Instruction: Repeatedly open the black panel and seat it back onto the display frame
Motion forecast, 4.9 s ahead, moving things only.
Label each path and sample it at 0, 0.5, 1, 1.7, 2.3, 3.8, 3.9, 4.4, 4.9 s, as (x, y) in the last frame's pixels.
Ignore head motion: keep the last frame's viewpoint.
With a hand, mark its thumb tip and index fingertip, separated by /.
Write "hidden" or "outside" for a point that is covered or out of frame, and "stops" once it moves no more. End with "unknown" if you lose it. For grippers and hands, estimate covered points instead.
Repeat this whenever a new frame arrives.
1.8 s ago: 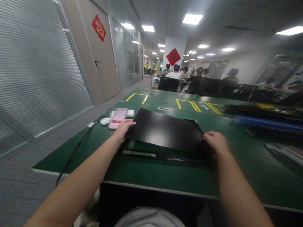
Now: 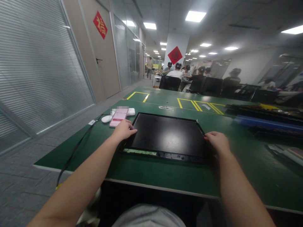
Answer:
left hand: (138, 131)/(133, 131) (138, 131)/(133, 132) (138, 131)/(137, 129) (143, 151)/(152, 139) (145, 151)/(155, 144) (133, 129)/(135, 126) stops
right hand: (207, 136)/(205, 136) (207, 135)/(205, 136) (207, 136)/(205, 136) (193, 139)/(188, 132) (192, 140)/(187, 136) (203, 139)/(200, 136) (204, 140)/(200, 136) (204, 139)/(201, 136) (205, 142)/(200, 136)

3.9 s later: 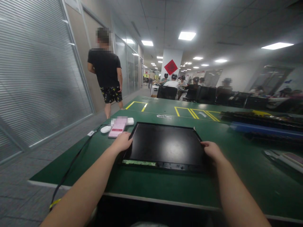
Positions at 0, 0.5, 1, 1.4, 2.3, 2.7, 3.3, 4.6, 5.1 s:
left hand: (132, 139)/(133, 137) (131, 138)/(132, 138) (130, 139)/(134, 137) (133, 135)/(134, 129) (134, 138)/(133, 129) (133, 139)/(133, 129) (134, 137)/(137, 132) (138, 134)/(134, 128) (139, 137)/(138, 129)

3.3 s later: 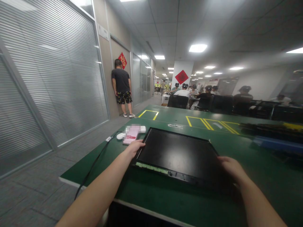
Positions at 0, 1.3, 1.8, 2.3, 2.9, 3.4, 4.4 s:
flat black panel: (178, 152) (177, 151) (178, 151) (178, 151) (179, 147) (180, 141) (239, 147)
left hand: (147, 145)/(149, 141) (150, 142)/(146, 136) (151, 145)/(150, 138) (151, 144)/(151, 136) (151, 140)/(152, 130) (145, 135)/(147, 128) (149, 143)/(149, 139)
right hand: (221, 165)/(215, 158) (219, 164)/(214, 160) (221, 165)/(216, 160) (221, 165)/(215, 160) (220, 158)/(217, 156) (223, 148)/(219, 147) (254, 156)/(255, 155)

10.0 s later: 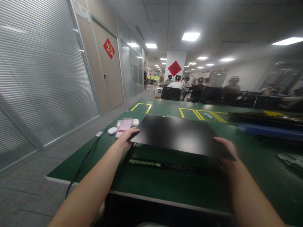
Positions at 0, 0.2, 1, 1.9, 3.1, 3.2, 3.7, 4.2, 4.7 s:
flat black panel: (178, 134) (173, 134) (169, 136) (170, 137) stops
left hand: (140, 131)/(142, 127) (139, 132)/(140, 128) (140, 133)/(140, 129) (142, 135)/(142, 131) (143, 136)/(143, 132) stops
right hand: (212, 139)/(211, 140) (208, 142)/(206, 144) (211, 143)/(208, 137) (212, 143)/(211, 140) (212, 144)/(210, 143) stops

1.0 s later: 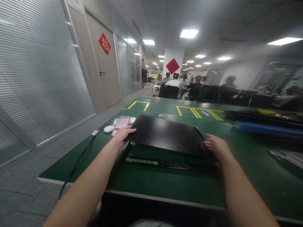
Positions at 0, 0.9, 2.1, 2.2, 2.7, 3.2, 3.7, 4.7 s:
left hand: (137, 131)/(137, 127) (139, 133)/(139, 129) (140, 134)/(140, 131) stops
right hand: (207, 140)/(205, 135) (208, 140)/(207, 137) (208, 142)/(206, 141) stops

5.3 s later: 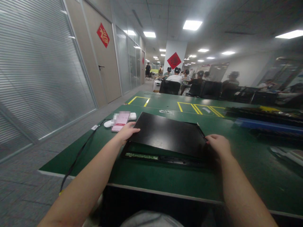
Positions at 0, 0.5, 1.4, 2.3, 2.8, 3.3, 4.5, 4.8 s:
left hand: (141, 131)/(140, 123) (141, 130)/(139, 123) (139, 130)/(138, 124) (139, 130)/(137, 127) (138, 132)/(136, 130) (138, 135)/(136, 134) (150, 152)/(155, 143) (150, 155)/(156, 145)

